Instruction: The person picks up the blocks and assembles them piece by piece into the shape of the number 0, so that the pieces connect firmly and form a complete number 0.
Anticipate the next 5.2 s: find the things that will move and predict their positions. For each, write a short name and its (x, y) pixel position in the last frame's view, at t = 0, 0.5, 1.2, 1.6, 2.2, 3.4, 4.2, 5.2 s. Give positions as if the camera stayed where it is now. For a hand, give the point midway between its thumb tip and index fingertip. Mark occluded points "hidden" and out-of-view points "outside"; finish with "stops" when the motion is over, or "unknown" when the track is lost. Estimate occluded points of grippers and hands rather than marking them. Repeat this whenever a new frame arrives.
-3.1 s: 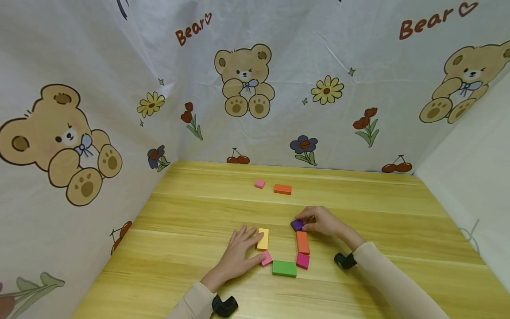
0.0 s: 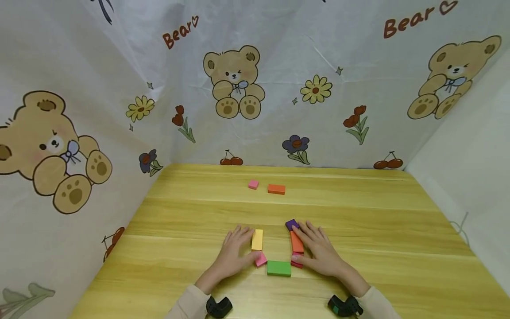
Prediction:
small pink square block: (253, 184) (253, 184) (253, 184) (255, 186) (252, 189) (251, 191) (261, 214) (262, 223)
left hand: (260, 241) (249, 204) (260, 187) (260, 190) (257, 191) (254, 192) (263, 215) (263, 223)

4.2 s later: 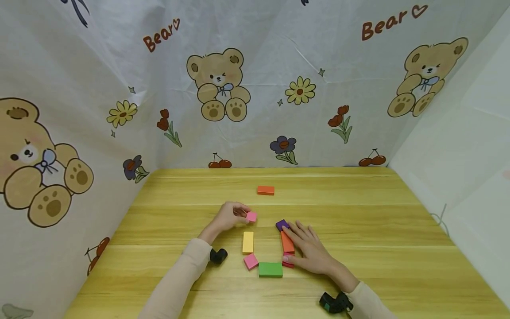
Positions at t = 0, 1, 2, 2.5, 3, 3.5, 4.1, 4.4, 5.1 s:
left hand: (253, 217) (254, 225) (251, 220) (255, 234) (256, 242) unknown

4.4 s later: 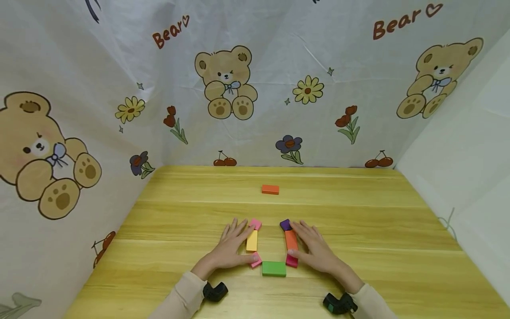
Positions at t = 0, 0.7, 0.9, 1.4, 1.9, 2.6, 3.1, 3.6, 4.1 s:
orange rectangular block: (270, 190) (270, 190) (270, 190) (270, 189) (271, 190) (273, 202) (270, 215) (270, 217) (269, 219)
right hand: (294, 237) (291, 186) (286, 185) (280, 189) (281, 191) (285, 203) (282, 215) (281, 218) (281, 220)

